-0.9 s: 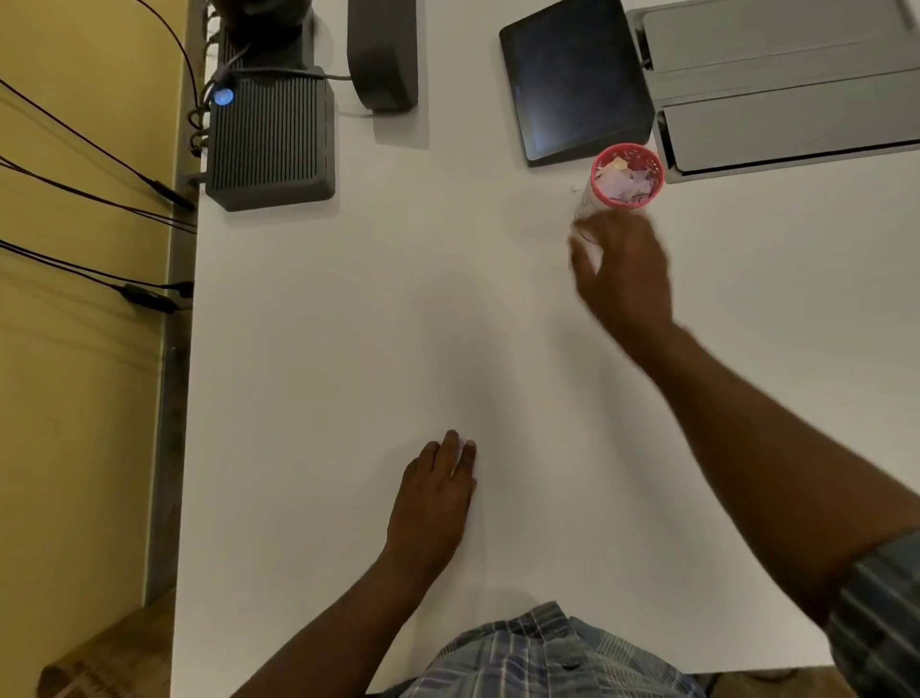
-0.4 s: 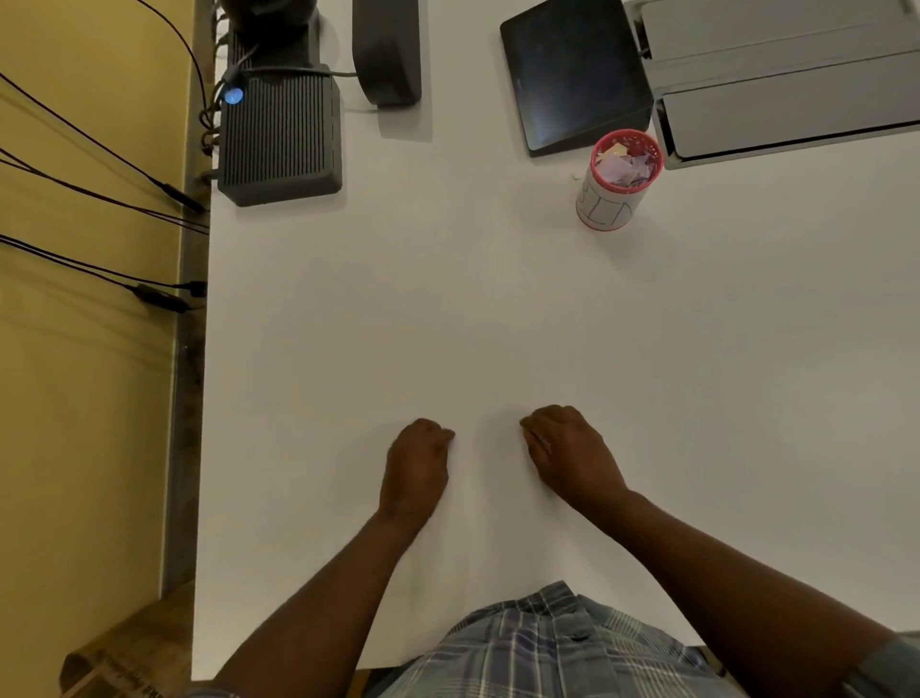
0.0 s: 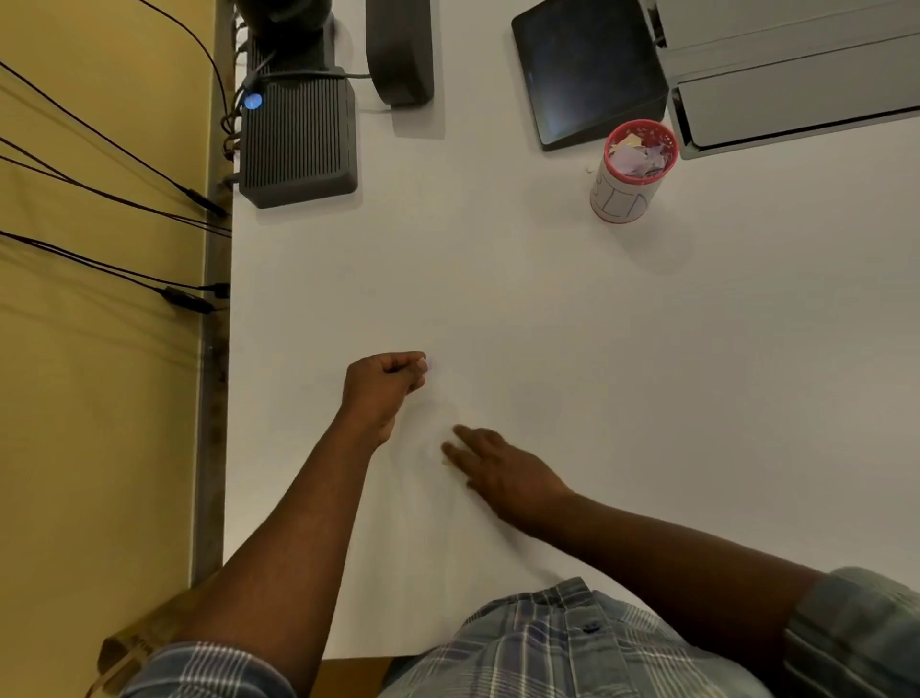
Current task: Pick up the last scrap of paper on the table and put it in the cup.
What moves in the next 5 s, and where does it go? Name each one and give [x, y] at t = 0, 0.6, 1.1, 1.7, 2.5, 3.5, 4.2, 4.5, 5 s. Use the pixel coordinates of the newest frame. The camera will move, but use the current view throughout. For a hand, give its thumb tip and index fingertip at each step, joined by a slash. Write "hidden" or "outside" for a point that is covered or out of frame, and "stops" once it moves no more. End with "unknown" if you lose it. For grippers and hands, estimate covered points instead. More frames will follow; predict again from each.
small lilac paper scrap: [427, 361] [448, 358] [593, 229] hidden hidden hidden hidden hidden hidden
small pale paper scrap: [446, 461] [551, 314] [656, 170] hidden hidden hidden hidden hidden hidden
left hand: [427, 364]/[424, 357] [449, 361]/[445, 354] [596, 230]/[591, 225] [645, 134]/[632, 133] [519, 232]/[529, 219] [504, 337]/[467, 288] stops
right hand: [476, 476]/[451, 440] [480, 476]/[478, 476] [669, 165]/[665, 165] [657, 154]/[665, 154] [626, 197]/[648, 170] [558, 232]/[559, 193] [559, 198]/[573, 179] [544, 222]/[540, 213] [586, 279]/[580, 271]

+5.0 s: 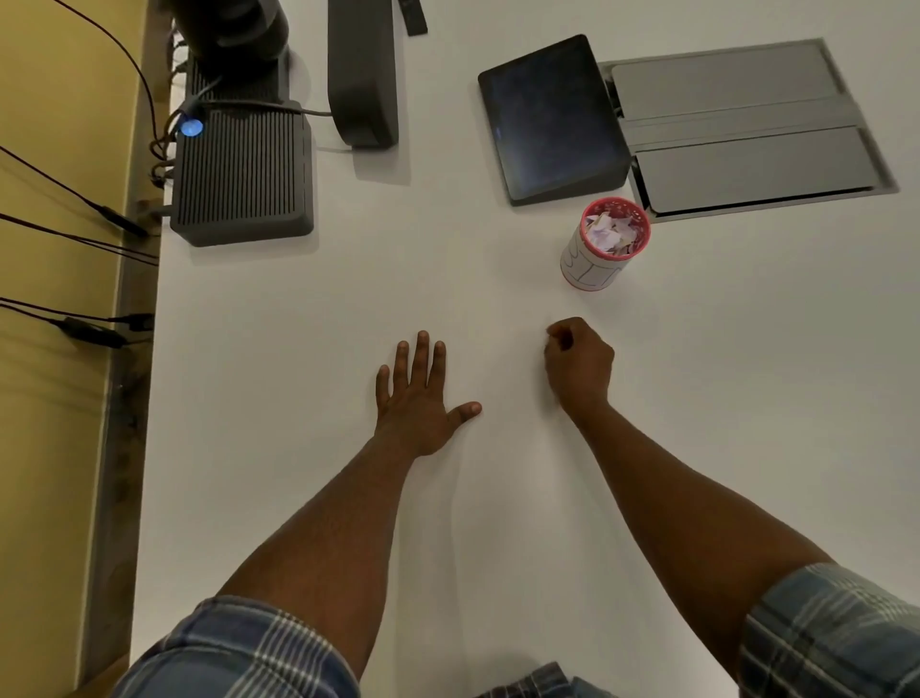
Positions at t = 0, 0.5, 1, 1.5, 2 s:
tiny cream paper scrap: hidden hidden [541, 353] [624, 191] hidden
right hand: [560, 341]/[553, 331] [550, 350]/[556, 313] [560, 350]/[547, 346] [638, 173]/[633, 172] [646, 204]/[637, 205]

